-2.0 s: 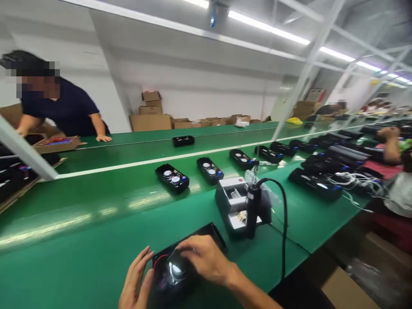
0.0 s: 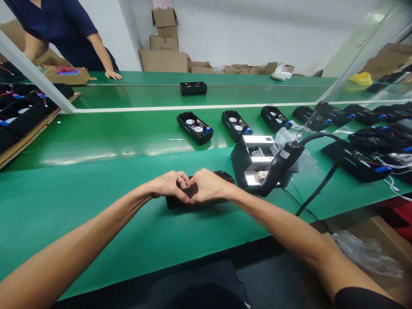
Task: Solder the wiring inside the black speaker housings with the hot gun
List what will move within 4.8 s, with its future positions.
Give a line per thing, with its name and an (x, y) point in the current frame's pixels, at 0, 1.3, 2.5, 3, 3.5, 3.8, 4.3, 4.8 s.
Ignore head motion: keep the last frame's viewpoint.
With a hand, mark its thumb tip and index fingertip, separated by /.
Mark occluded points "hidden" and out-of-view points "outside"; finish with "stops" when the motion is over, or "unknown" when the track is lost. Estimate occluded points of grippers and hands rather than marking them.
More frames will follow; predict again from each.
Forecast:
black corded electric screwdriver: (279, 168) (283, 167) (250, 181) (226, 191) (219, 201) (348, 166) (360, 163) (372, 178)
black speaker housing: (200, 190) (202, 204) (204, 200) (203, 199) (206, 199) (195, 201) stops
left hand: (190, 203)/(182, 195) (181, 218)/(189, 219) (195, 214)/(201, 214) (197, 212)/(202, 212) (196, 210)/(202, 202) (179, 211)/(182, 209) (217, 202)/(223, 200) (233, 206)/(234, 207)
right hand: (191, 204)/(191, 196) (274, 167)/(286, 163) (213, 189)/(221, 177) (195, 199)/(204, 189) (185, 208)/(190, 192) (292, 158)/(305, 155) (310, 156)/(321, 151) (315, 172)/(324, 165)

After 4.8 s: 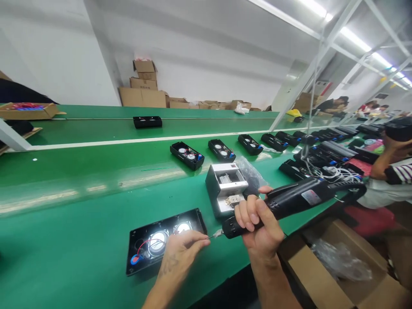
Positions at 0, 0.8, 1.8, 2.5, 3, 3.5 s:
black corded electric screwdriver: (280, 204) (241, 211) (240, 212) (227, 214) (216, 223) (214, 218)
left hand: (207, 239)/(209, 240) (184, 246)/(185, 242) (184, 245)/(189, 247) (178, 255)/(184, 246) (181, 249)/(186, 249) (180, 251)/(185, 247)
right hand: (256, 199)/(261, 193) (213, 214)/(218, 204) (216, 214)/(221, 206) (200, 219)/(206, 211) (187, 229)/(196, 225) (190, 224)/(197, 215)

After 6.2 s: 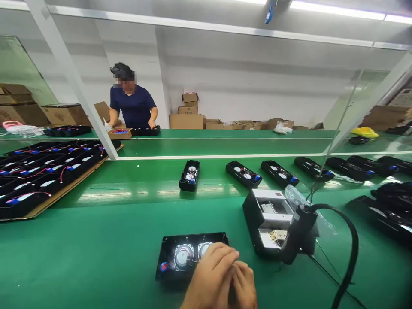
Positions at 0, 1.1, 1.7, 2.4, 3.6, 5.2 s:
black corded electric screwdriver: (299, 233) (299, 233) (299, 233) (299, 233) (299, 233) (245, 247)
black speaker housing: (193, 256) (199, 260) (203, 243) (203, 243) (204, 253) (214, 261)
left hand: (230, 269)/(241, 255) (165, 276)/(181, 267) (192, 260)/(185, 245) (193, 260)/(187, 245) (190, 276)/(187, 270) (211, 280)/(217, 278)
right hand: (221, 279)/(216, 269) (196, 281)/(196, 283) (199, 257)/(197, 248) (195, 259)/(195, 250) (243, 246)/(248, 230) (209, 255)/(218, 240)

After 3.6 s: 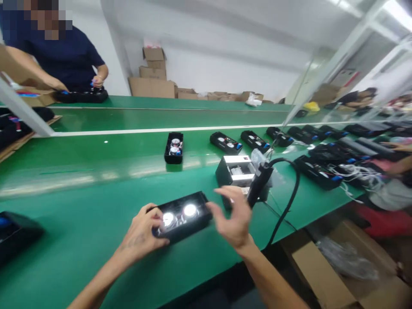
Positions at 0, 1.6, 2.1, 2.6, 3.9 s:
black corded electric screwdriver: (259, 185) (215, 205) (212, 208) (206, 217) (246, 197)
black speaker housing: (180, 218) (189, 221) (191, 221) (191, 218) (183, 223)
left hand: (168, 239)/(164, 235) (188, 237)/(193, 234) (186, 233)/(190, 232) (183, 233)/(183, 230) (196, 233)/(195, 233)
right hand: (214, 205)/(218, 191) (181, 219)/(190, 204) (181, 221)/(190, 208) (190, 221)/(192, 207) (218, 199)/(223, 191)

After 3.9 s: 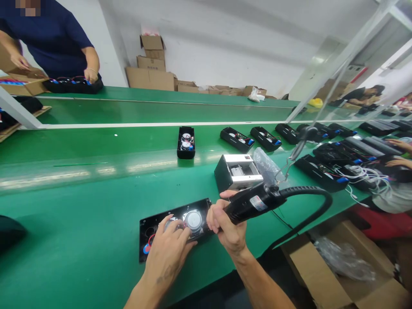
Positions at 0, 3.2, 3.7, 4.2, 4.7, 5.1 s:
black corded electric screwdriver: (248, 203) (252, 194) stops
black speaker housing: (176, 229) (152, 149) stops
black speaker housing: (10, 233) (10, 233) (180, 226) (180, 226) (177, 218) (175, 219)
left hand: (192, 237)/(190, 238) (170, 233)/(182, 223) (158, 245)/(163, 226) (167, 243)/(165, 234) (170, 230)/(162, 220) (170, 230)/(162, 219)

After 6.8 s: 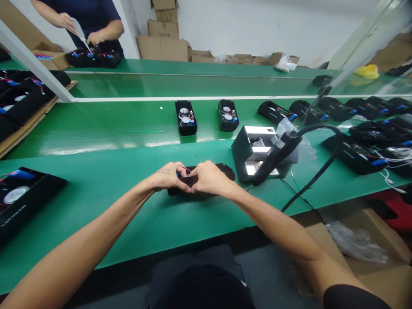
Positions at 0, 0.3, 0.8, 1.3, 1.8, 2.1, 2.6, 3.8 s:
black corded electric screwdriver: (276, 157) (276, 157) (276, 157) (277, 164) (328, 148) (313, 161) (279, 161) (346, 151)
black speaker housing: (201, 179) (201, 178) (201, 181) (201, 194) (203, 190) (204, 190) (204, 190) (201, 189)
left hand: (193, 192)/(183, 184) (193, 191)/(182, 184) (191, 197)/(183, 189) (181, 203)/(186, 204) (190, 199)/(190, 200) (191, 200)/(193, 201) (192, 201)/(194, 202) (190, 198)/(189, 198)
right hand: (192, 191)/(190, 184) (192, 190)/(192, 184) (195, 191)/(192, 185) (254, 167)/(261, 162) (284, 148)/(299, 145) (264, 170)/(277, 152) (238, 172)/(248, 157) (302, 144)/(314, 144)

